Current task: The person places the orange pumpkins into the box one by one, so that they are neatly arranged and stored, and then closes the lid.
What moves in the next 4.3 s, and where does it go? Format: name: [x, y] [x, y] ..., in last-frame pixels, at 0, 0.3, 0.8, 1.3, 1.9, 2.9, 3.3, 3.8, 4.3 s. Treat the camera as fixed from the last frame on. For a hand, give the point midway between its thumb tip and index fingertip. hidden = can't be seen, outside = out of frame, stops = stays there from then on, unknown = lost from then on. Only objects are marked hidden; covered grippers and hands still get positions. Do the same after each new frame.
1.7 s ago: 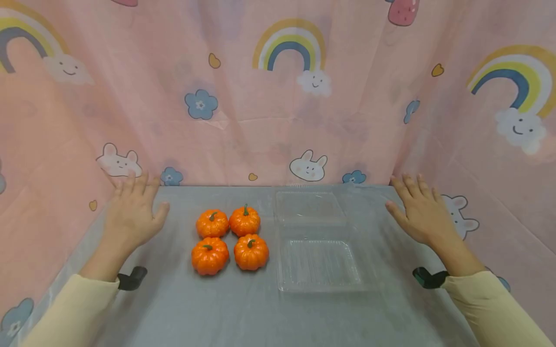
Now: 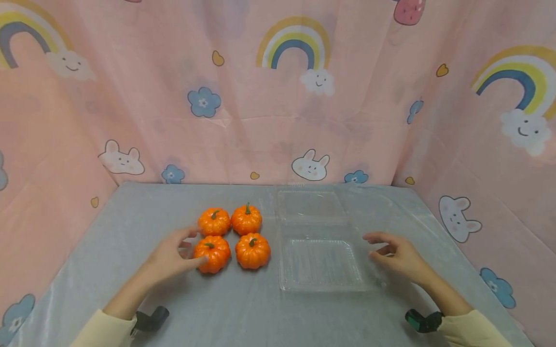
small orange pumpkin: [212, 254] [212, 254] [212, 254] [211, 254] [214, 244] [266, 239] [289, 242] [315, 247] [333, 254]
left hand: [214, 243] [217, 247] [218, 249] [217, 250] [218, 241] [270, 235] [293, 237] [320, 242] [337, 249]

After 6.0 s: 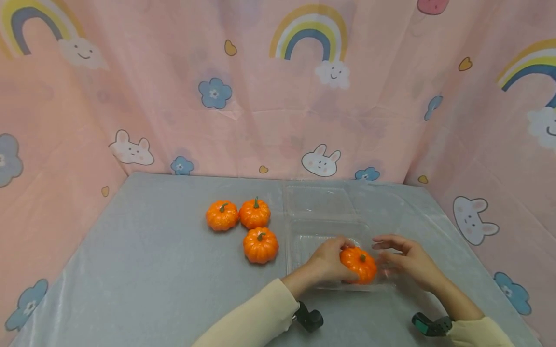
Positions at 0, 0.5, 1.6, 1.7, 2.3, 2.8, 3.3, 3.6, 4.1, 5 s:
left hand: [363, 263] [364, 263] [367, 256] [366, 255] [347, 239] [320, 227] [296, 223] [281, 225] [270, 234] [265, 241]

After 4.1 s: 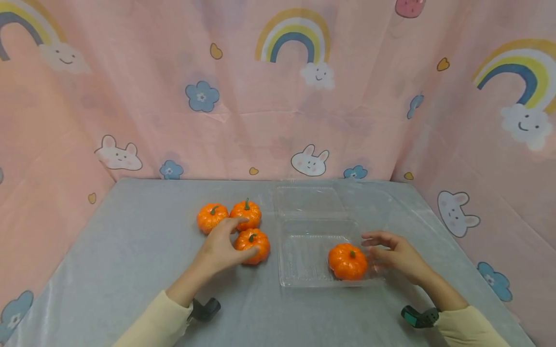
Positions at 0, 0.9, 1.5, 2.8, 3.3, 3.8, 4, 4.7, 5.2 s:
small orange pumpkin: [253, 246] [252, 246] [252, 247] [281, 237] [305, 242] [311, 252] [310, 256] [312, 263] [312, 264]
left hand: [261, 234] [257, 241] [257, 243] [285, 232] [309, 237] [317, 247] [317, 251] [319, 257] [319, 259]

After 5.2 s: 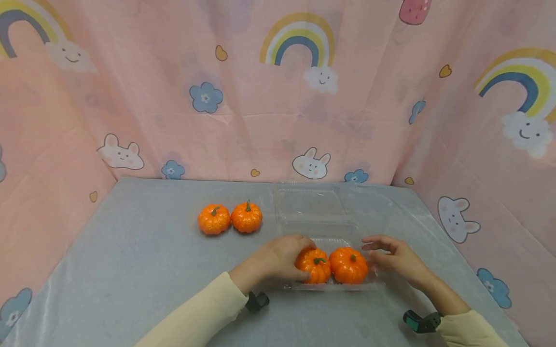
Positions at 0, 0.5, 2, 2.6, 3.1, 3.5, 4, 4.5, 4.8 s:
left hand: [320, 261] [318, 262] [310, 236] [287, 220] [264, 210] [242, 202] [231, 205] [226, 211] [226, 213]

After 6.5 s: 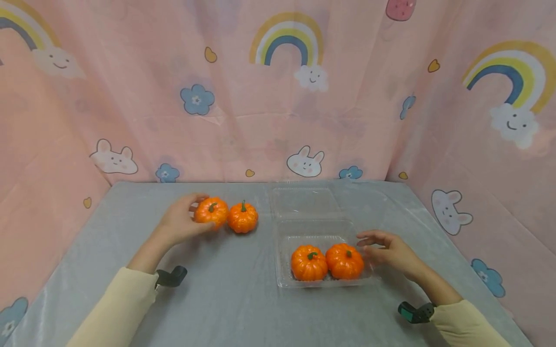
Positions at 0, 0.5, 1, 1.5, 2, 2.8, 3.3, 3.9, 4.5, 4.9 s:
small orange pumpkin: [211, 214] [228, 211] [253, 209] [273, 206] [291, 206] [320, 213] [331, 222] [337, 228] stops
left hand: [221, 210] [238, 208] [261, 208] [283, 204] [301, 205] [329, 212] [339, 222] [347, 227] stops

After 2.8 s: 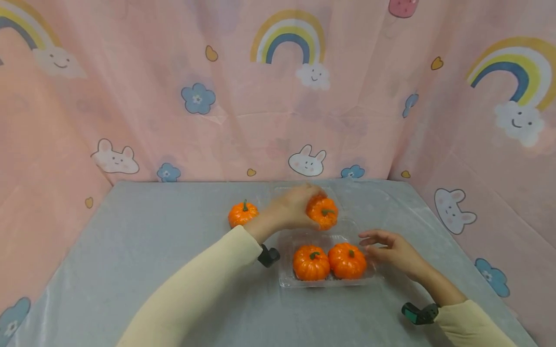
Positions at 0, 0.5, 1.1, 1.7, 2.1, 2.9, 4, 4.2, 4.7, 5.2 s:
small orange pumpkin: [322, 213] [333, 222] [340, 227] [340, 227] [341, 227] [341, 227] [341, 229] stops
left hand: [331, 212] [342, 221] [349, 226] [349, 223] [350, 224] [351, 225] [349, 227] [348, 228] [348, 226] [326, 217]

